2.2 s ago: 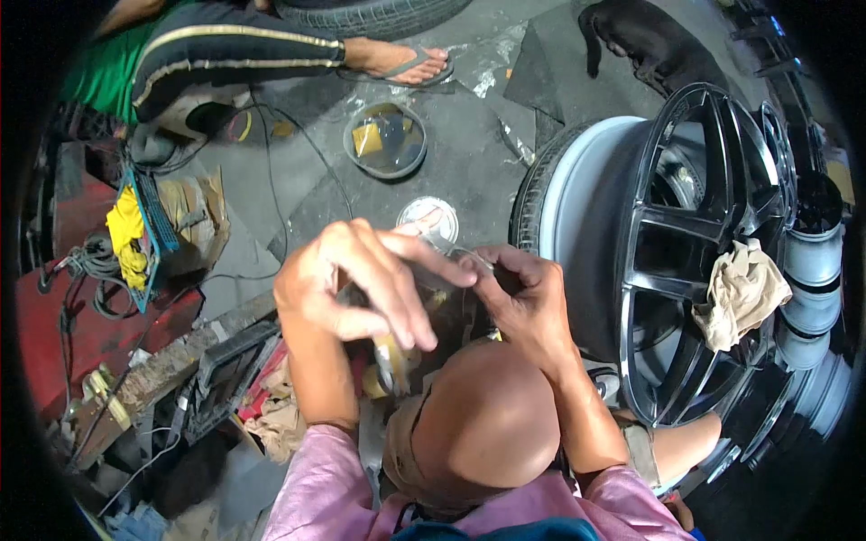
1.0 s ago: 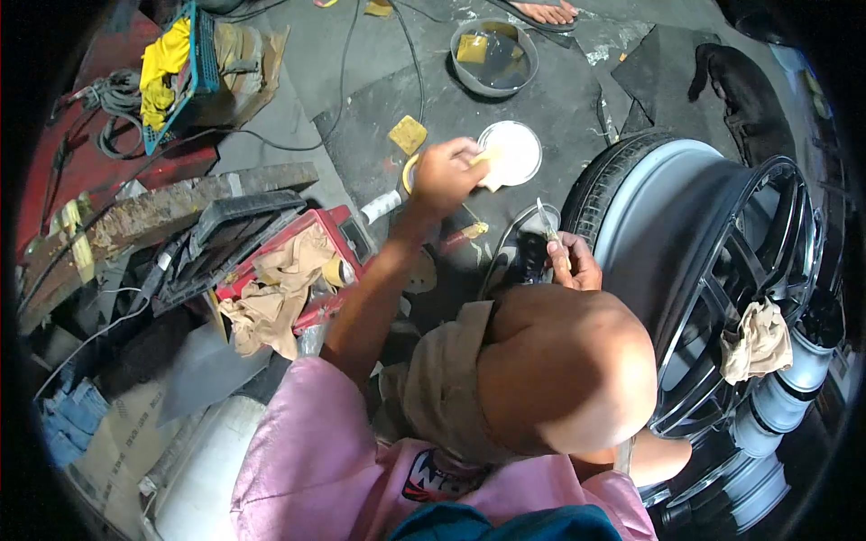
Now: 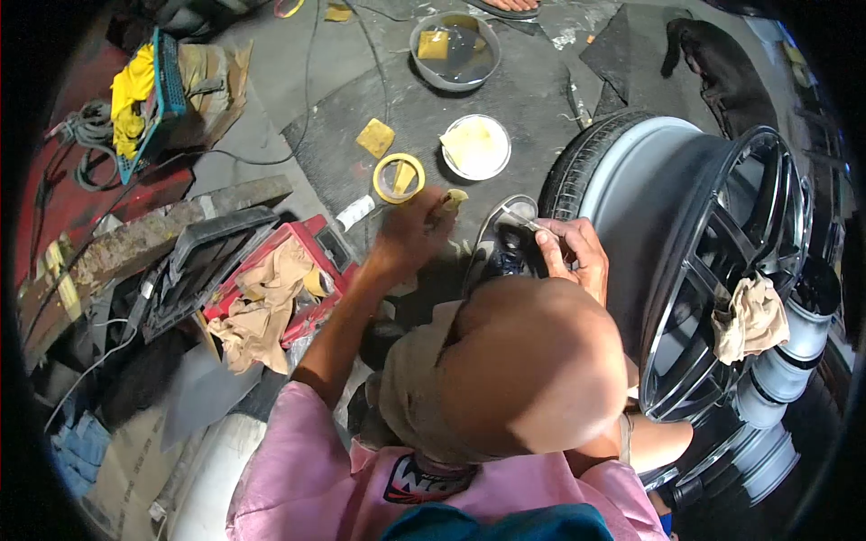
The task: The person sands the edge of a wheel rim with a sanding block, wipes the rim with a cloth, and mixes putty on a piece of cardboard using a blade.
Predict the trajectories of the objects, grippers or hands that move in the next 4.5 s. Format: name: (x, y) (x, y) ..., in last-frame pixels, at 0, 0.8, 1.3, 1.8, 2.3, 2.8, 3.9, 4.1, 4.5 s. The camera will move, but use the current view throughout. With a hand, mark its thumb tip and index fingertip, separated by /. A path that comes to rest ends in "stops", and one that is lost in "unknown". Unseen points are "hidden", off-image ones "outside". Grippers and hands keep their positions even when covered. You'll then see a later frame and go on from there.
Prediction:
small knife with a wrapped handle: (536, 227) (548, 209) (535, 216) (569, 231) (605, 455) (617, 499) (730, 466) stops
yellow cardboard square: (468, 143) (468, 143) (468, 143) (468, 143) (479, 128) hidden (747, 433) (749, 449) (746, 445)
small red hardener tube with a yellowish tip: (448, 204) (479, 183) (458, 178) (416, 195) hidden hidden hidden hidden hidden
left hand: (452, 212)/(444, 200) (462, 192)/(472, 175) (444, 187)/(459, 170) (452, 143)/(432, 127) (461, 150)/(453, 138) unknown
right hand: (540, 235)/(542, 223) (541, 213)/(556, 201) (540, 224)/(539, 220) (572, 253)/(569, 249) (601, 466)/(612, 450) (610, 504)/(617, 496) (720, 466)/(738, 467) stops

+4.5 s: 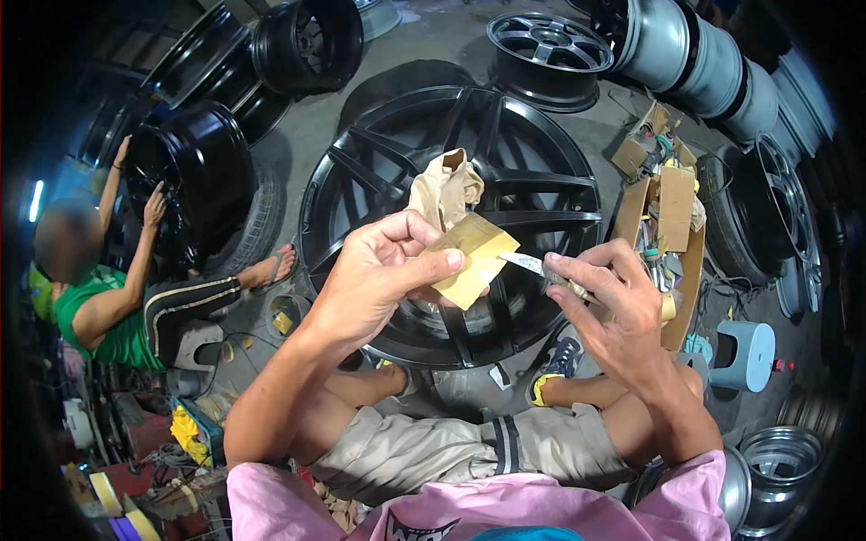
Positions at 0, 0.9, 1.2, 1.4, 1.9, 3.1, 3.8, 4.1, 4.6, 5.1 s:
small knife with a wrapped handle: (549, 273) (531, 290) (525, 294) (525, 301) (578, 249) (550, 296) (541, 298) (532, 299) stops
yellow cardboard square: (470, 260) (475, 268) (477, 274) (477, 271) (503, 279) (486, 248) (481, 251) (483, 261) stops
left hand: (453, 254)/(435, 250) (468, 264)/(460, 252) (469, 268)/(462, 256) (469, 266)/(460, 254) (499, 273)/(489, 262) (486, 248)/(491, 242) (481, 248)/(481, 240) (482, 254)/(481, 249) stops
right hand: (559, 292)/(552, 256) (546, 308)/(536, 278) (538, 311)/(528, 283) (538, 314)/(527, 289) (554, 275)/(559, 260) (560, 308)/(545, 282) (550, 322)/(532, 287) stops

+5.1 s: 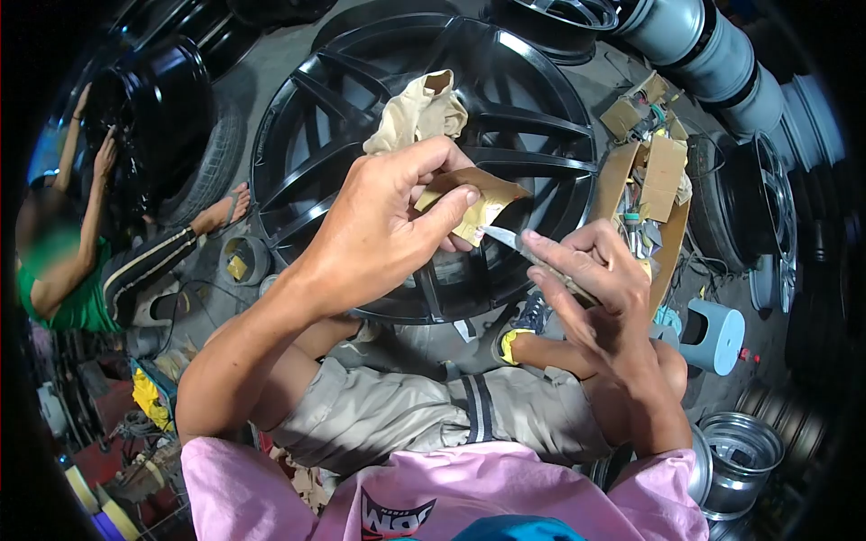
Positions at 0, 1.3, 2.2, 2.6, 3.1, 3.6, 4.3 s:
small knife with a wrapped handle: (528, 248) (538, 255) (540, 258) (536, 274) (541, 252) (541, 249) (529, 277)
yellow cardboard square: (475, 203) (484, 185) (480, 204) (476, 200) (476, 179) (472, 196) (479, 196)
left hand: (474, 194)/(474, 188) (486, 185)/(489, 182) (478, 197)/(482, 183) (476, 197)/(480, 183) (480, 179)/(485, 163) (463, 190)/(472, 176) (475, 193)/(482, 179)
right hand: (546, 276)/(531, 234) (543, 281)/(535, 239) (553, 269)/(543, 244) (542, 284)/(529, 259) (545, 278)/(540, 235) (542, 273)/(536, 233) (536, 289)/(519, 265)

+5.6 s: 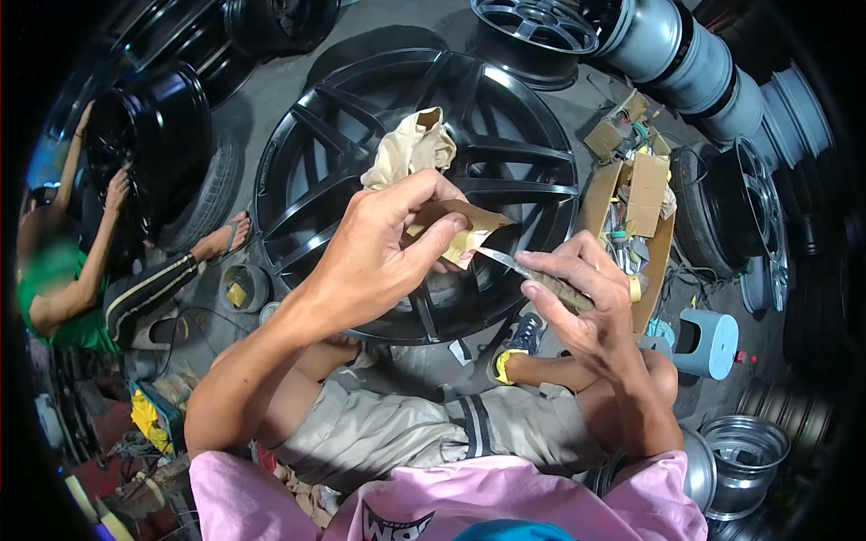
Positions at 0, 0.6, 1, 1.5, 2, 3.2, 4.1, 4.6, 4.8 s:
small knife with a wrapped handle: (530, 273) (518, 292) (534, 280) (609, 252) (691, 229) (552, 341) (572, 320) stops
yellow cardboard square: (461, 231) (475, 245) (476, 229) (449, 176) (377, 165) (510, 282) (550, 264) (543, 255) (542, 259)
left hand: (454, 225)/(461, 215) (470, 238)/(478, 229) (478, 227)/(484, 217) (450, 174)/(451, 168) (370, 165)/(376, 162) (498, 272)/(512, 258) (546, 250)/(551, 248) (539, 242)/(540, 237) (532, 248)/(537, 234)
right hand: (526, 292)/(520, 258) (527, 299)/(516, 279) (537, 297)/(528, 261) (602, 265)/(606, 236) (683, 259)/(686, 228) (554, 358)/(563, 337) (566, 336)/(574, 309) (575, 335)/(585, 308) (572, 330)/(578, 304)

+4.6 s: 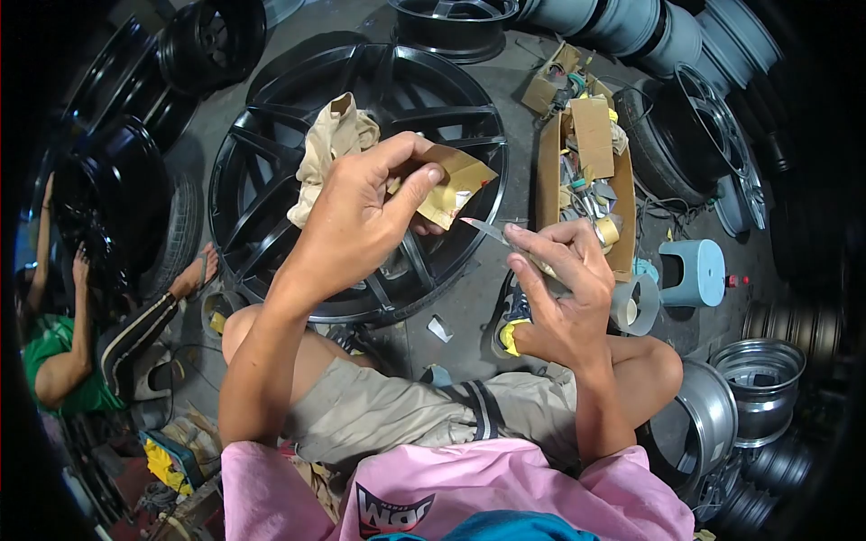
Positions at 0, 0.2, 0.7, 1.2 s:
small knife with a wrapped handle: (510, 241) (504, 240) (532, 225) (517, 239)
yellow cardboard square: (451, 184) (453, 189) (419, 162) (373, 145)
left hand: (440, 171)/(446, 170) (438, 180)/(444, 169) (405, 157)/(412, 149) (367, 137)/(369, 127)
right hand: (516, 263)/(513, 229) (513, 258)/(505, 227) (532, 241)/(527, 219) (515, 249)/(516, 231)

